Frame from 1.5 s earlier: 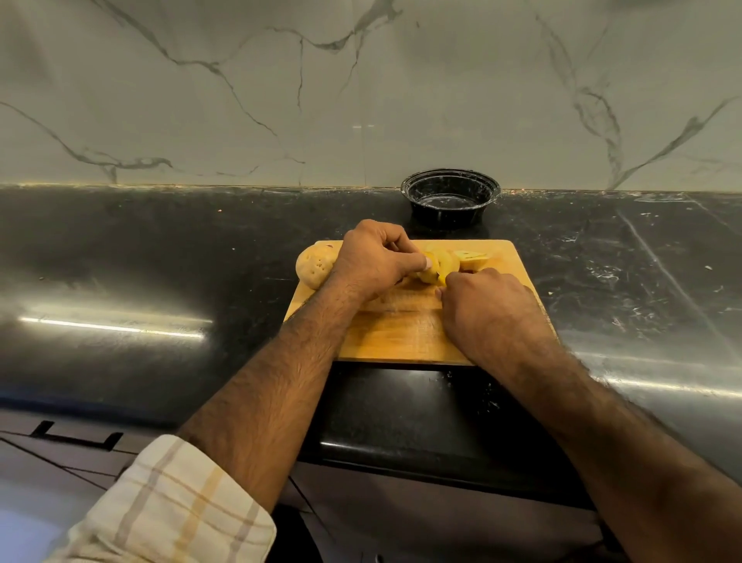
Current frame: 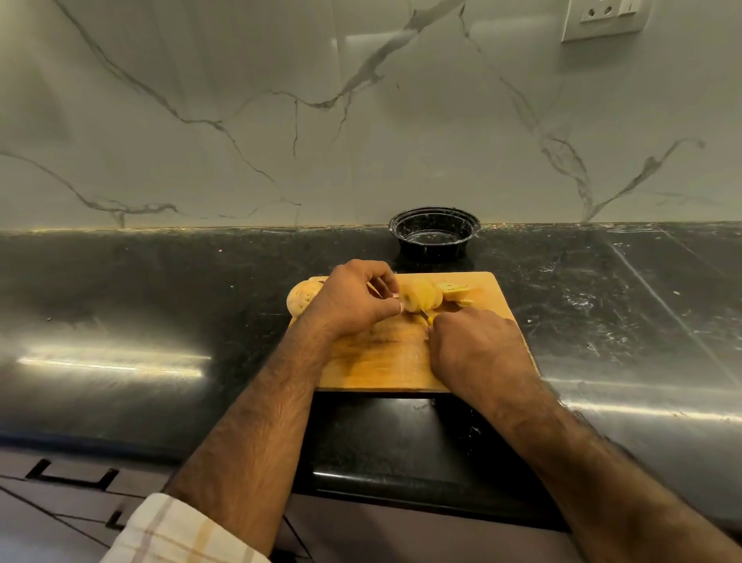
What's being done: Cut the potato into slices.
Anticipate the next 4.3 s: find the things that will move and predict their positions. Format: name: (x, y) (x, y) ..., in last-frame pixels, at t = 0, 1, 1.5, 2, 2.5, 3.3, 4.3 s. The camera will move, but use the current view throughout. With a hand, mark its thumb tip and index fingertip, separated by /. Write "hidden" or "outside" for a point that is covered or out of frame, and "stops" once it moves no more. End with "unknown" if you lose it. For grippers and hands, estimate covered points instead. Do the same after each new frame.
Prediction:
small knife with yellow handle: (427, 317) (439, 311) (406, 311) (416, 310) (421, 307) (414, 313) (399, 290)
sliced potato with dark center: (420, 296) (423, 300) (426, 303) (443, 300) (442, 293) stops
light brown potato: (305, 298) (305, 298) (328, 297) (353, 296) (378, 294) (374, 298) (374, 302)
left hand: (404, 305)/(399, 295) (392, 305)/(399, 300) (383, 291)/(374, 276) (341, 303)/(327, 273) (384, 314)/(388, 277) (386, 311)/(387, 276) (383, 296)/(383, 276)
right hand: (428, 328)/(439, 344) (452, 330)/(462, 346) (419, 331)/(425, 334) (430, 331)/(433, 336) (432, 327)/(438, 335) (417, 322)/(433, 327) (404, 305)/(414, 313)

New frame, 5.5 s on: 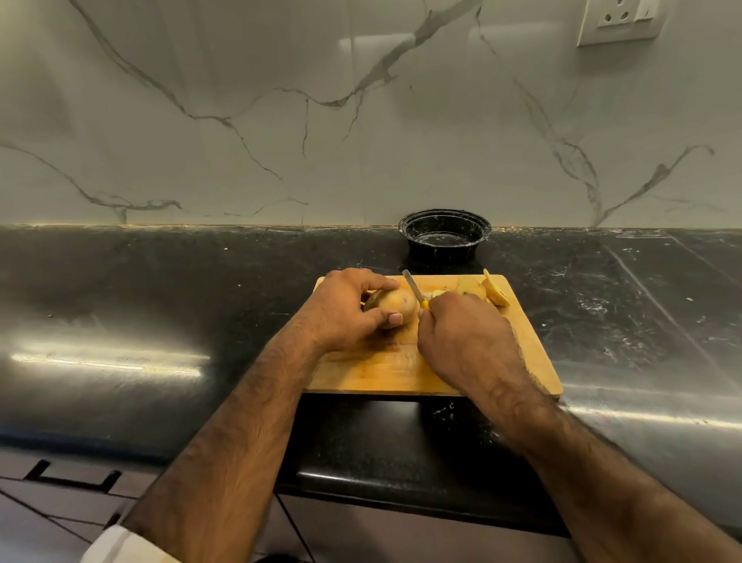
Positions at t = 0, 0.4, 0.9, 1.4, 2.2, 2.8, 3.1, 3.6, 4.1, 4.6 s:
small knife with yellow handle: (419, 295) (423, 324) (417, 295) (419, 322) (414, 294) (410, 289) (414, 299) (423, 326) (412, 292) (412, 291)
right hand: (426, 315)/(431, 319) (429, 355)/(432, 346) (426, 305)/(439, 322) (424, 345)/(427, 331) (423, 303)/(433, 317) (416, 301)/(423, 287) (424, 308)/(427, 301) (432, 332)/(432, 329) (424, 300)/(425, 299) (423, 299)/(424, 299)

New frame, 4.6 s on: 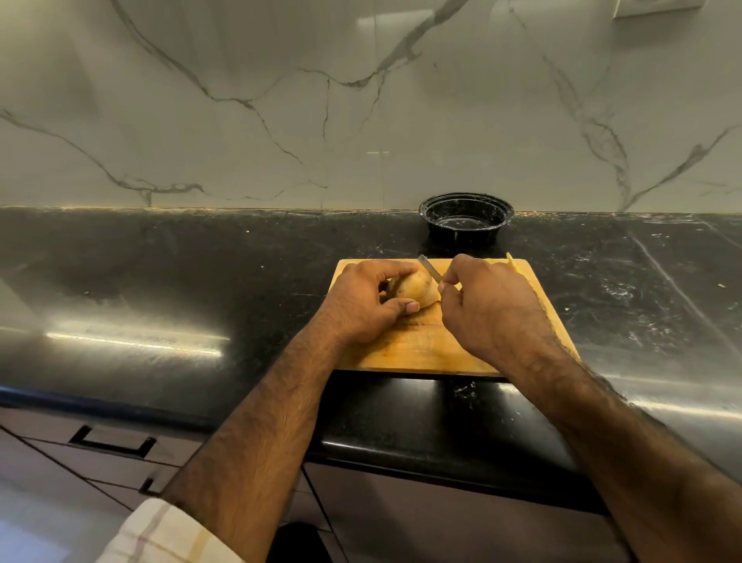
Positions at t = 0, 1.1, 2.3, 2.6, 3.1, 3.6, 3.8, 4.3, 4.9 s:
small knife with yellow handle: (435, 273) (443, 307) (428, 272) (425, 273) (432, 288) (438, 304) (441, 310) (425, 272) (427, 279)
right hand: (446, 280)/(446, 280) (444, 312)/(444, 306) (441, 281)/(438, 281) (436, 282)/(433, 278) (438, 296)/(434, 283) (436, 315)/(436, 304) (448, 327)/(449, 323) (435, 285)/(438, 279) (441, 286)/(440, 288)

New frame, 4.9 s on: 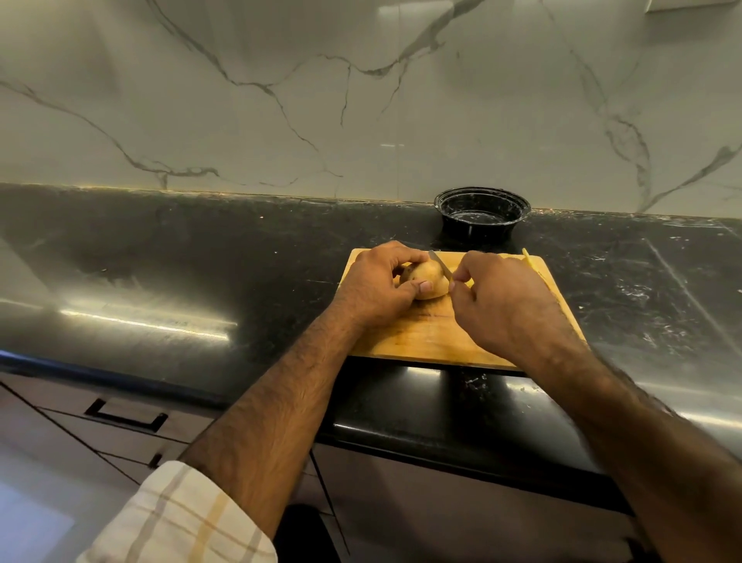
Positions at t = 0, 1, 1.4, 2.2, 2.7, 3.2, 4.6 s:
small knife with yellow handle: (444, 269) (453, 298) (460, 283) (436, 256) (443, 270) (449, 299) (442, 263)
right hand: (457, 278)/(456, 279) (459, 310)/(457, 304) (472, 291)/(471, 289) (445, 267)/(446, 266) (453, 280)/(451, 280) (454, 297)/(453, 294) (447, 276)/(452, 262)

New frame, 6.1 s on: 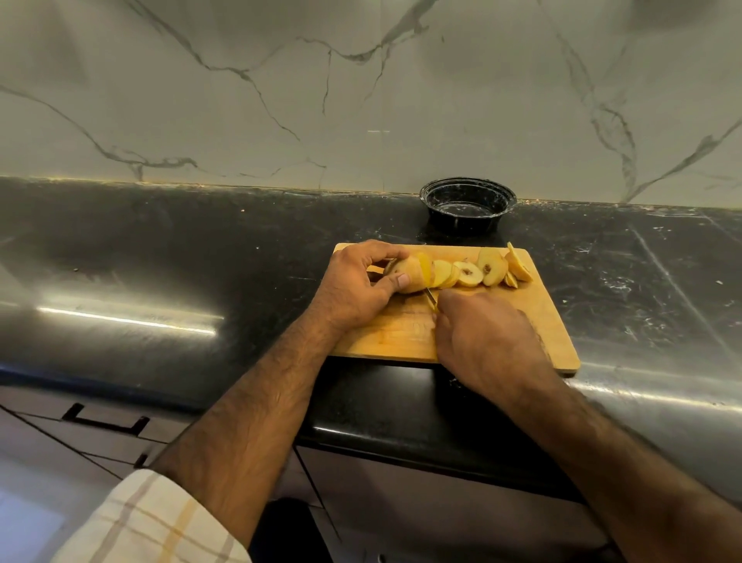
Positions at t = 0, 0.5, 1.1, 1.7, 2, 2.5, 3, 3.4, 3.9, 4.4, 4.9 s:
small knife with yellow handle: (431, 300) (424, 264) (411, 254) (416, 270) (412, 262) (422, 293) (429, 297) (428, 293) (426, 284) (407, 261) (404, 262)
light brown potato: (406, 274) (408, 277) (401, 275) (405, 278) (401, 274) (404, 273) (404, 272) (401, 270) (371, 266) (387, 271) (385, 270)
left hand: (406, 273)/(405, 249) (409, 277)/(406, 252) (408, 276)/(406, 252) (412, 276)/(408, 255) (408, 275)/(405, 253) (408, 273)/(403, 252) (413, 276)/(409, 250) (415, 275)/(413, 246) (386, 268)/(368, 258) (393, 279)/(386, 247) (392, 282)/(381, 250)
right hand: (436, 317)/(439, 322) (433, 282)/(441, 279) (415, 278)/(425, 265) (424, 297)/(426, 283) (418, 286)/(422, 282) (421, 321)/(422, 309) (432, 323)/(431, 309) (434, 321)/(432, 307) (440, 302)/(441, 294) (417, 281)/(426, 273) (411, 285)/(421, 274)

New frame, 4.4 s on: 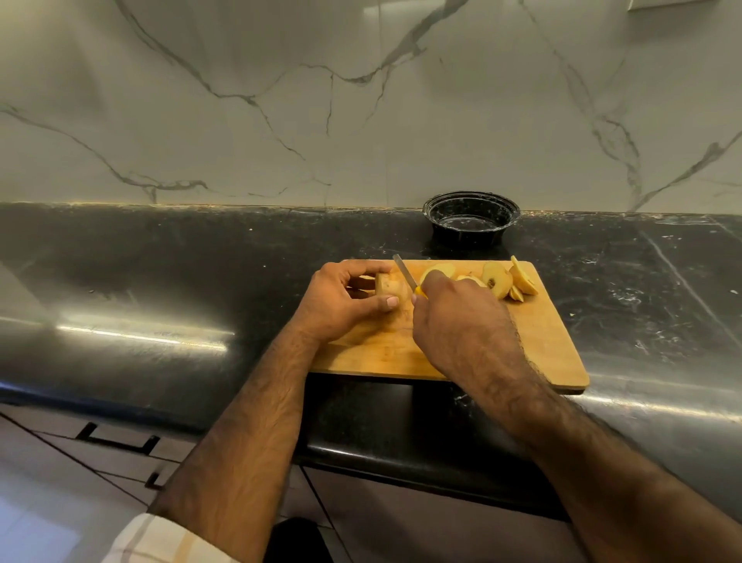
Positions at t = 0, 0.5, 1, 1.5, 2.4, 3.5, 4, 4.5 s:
small knife with yellow handle: (409, 279) (406, 279) (408, 279) (410, 278) (412, 289) (410, 284) (414, 290) (424, 309)
right hand: (420, 298)/(429, 290) (414, 302)/(424, 291) (418, 305)/(426, 290) (419, 302)/(428, 290) (421, 304)/(424, 300) (415, 303)/(425, 292) (423, 301)/(428, 303) (429, 312)/(436, 316)

